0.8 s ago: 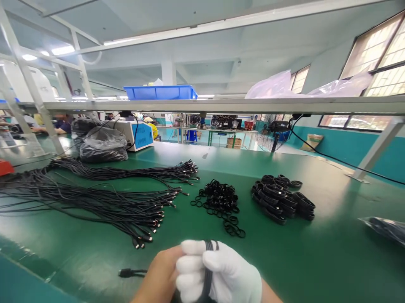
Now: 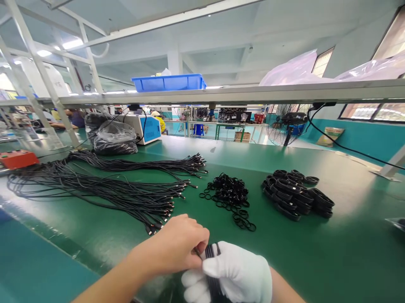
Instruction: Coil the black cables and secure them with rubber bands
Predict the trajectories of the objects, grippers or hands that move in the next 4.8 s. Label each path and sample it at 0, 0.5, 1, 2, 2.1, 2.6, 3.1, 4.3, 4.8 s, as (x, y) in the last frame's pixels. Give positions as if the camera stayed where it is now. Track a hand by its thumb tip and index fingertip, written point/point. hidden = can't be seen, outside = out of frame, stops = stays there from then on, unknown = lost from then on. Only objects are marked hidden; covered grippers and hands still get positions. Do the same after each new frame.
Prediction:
black USB cable: (213, 268) (217, 260) (227, 253) (231, 272) (233, 273) (218, 267) (217, 256) (212, 249) (218, 255)
left hand: (200, 259)/(198, 254) (206, 238)/(208, 245) (218, 245)/(215, 244) (218, 265)/(233, 258) (218, 260)/(233, 263) (207, 250)/(223, 254) (206, 245)/(221, 252) (202, 241)/(206, 242) (232, 217)/(235, 218)
right hand: (208, 269)/(190, 269) (208, 257)/(193, 269) (228, 270)/(213, 278) (222, 277)/(206, 272) (224, 283)/(207, 277) (236, 240)/(217, 235) (208, 299)/(195, 243) (201, 278)/(196, 261) (220, 299)/(198, 273)

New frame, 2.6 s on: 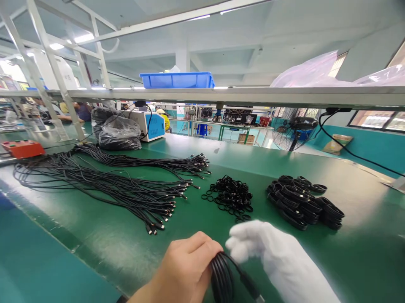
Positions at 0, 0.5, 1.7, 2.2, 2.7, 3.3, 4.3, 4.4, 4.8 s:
black USB cable: (221, 276) (221, 263) (215, 255) (221, 262) (234, 233) (235, 225) (218, 240) (224, 236) (215, 245)
black rubber band: hidden hidden hidden (241, 223) (228, 225) (209, 227) (207, 253) (206, 248) (214, 260)
left hand: (210, 257)/(227, 262) (209, 250)/(225, 260) (204, 246)/(208, 247) (235, 222)/(238, 223) unknown
right hand: (244, 249)/(221, 241) outside/(198, 247) (203, 285)/(198, 266) outside/(200, 280) (221, 243)/(215, 231) (221, 228)/(222, 217) (215, 249)/(214, 239) (214, 251)/(210, 231) (204, 272)/(214, 220)

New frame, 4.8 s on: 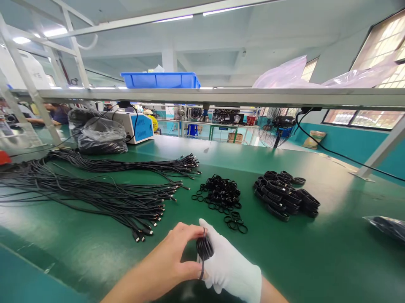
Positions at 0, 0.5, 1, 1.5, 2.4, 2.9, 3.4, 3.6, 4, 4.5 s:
black USB cable: (204, 247) (209, 237) (215, 242) (219, 242) (205, 240) (200, 241) (203, 259) (202, 255) (203, 258) (201, 238)
black rubber band: (202, 263) (198, 243) (206, 251) (210, 242) (203, 238) hidden hidden hidden hidden hidden
left hand: (195, 269)/(207, 236) (189, 242)/(195, 247) (192, 264)/(204, 274) (210, 244)/(208, 237) (198, 229)/(206, 222) (206, 227)/(200, 231) (206, 230)/(198, 235) (206, 228)/(197, 235) (207, 231)/(197, 238) (203, 236)/(196, 243)
right hand: (192, 277)/(203, 222) (200, 261)/(196, 242) (212, 272)/(203, 241) (220, 267)/(209, 236) (209, 220)/(190, 238) (191, 251)/(191, 238) (193, 241)/(190, 243) (202, 232)/(189, 243) (201, 230)/(190, 246) (195, 266)/(192, 230)

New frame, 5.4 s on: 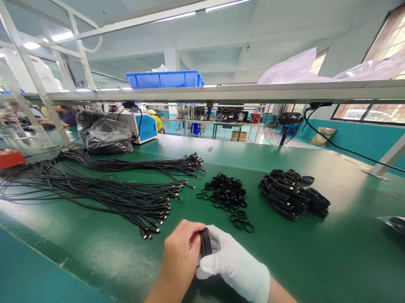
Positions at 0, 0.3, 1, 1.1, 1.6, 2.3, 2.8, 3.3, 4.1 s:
black USB cable: (205, 242) (205, 239) (209, 240) (210, 243) (202, 237) (205, 227) (195, 238) (253, 192) (316, 216)
left hand: (193, 233)/(204, 230) (194, 229)/(205, 228) (196, 225)/(203, 210) (197, 229)/(205, 217) (197, 231)/(201, 220) (193, 223)/(196, 212) (194, 225)/(197, 224) (194, 220)/(191, 214) (200, 228)/(199, 227)
right hand: (200, 272)/(193, 236) (202, 267)/(194, 234) (219, 238)/(195, 240) (218, 235)/(191, 250) (204, 245)/(197, 232) (200, 239)/(197, 228) (188, 253)/(189, 245) (250, 198)/(252, 193) (349, 213)/(349, 211)

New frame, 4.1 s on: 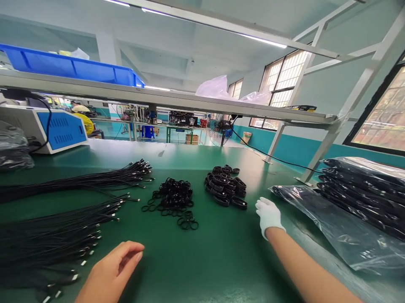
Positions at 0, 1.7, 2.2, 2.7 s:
right hand: (254, 195)/(255, 194) (144, 258)/(140, 244) unknown

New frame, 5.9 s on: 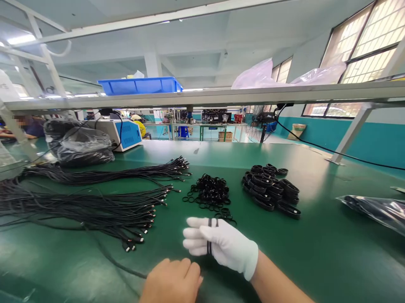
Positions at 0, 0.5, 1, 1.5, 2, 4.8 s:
black USB cable: (209, 242) (210, 252) (203, 259) (197, 271) (199, 256) (213, 287)
right hand: (204, 229)/(195, 225) (213, 246)/(197, 246) (190, 255)/(180, 250) (198, 263)/(183, 259) (185, 245)/(181, 237) outside

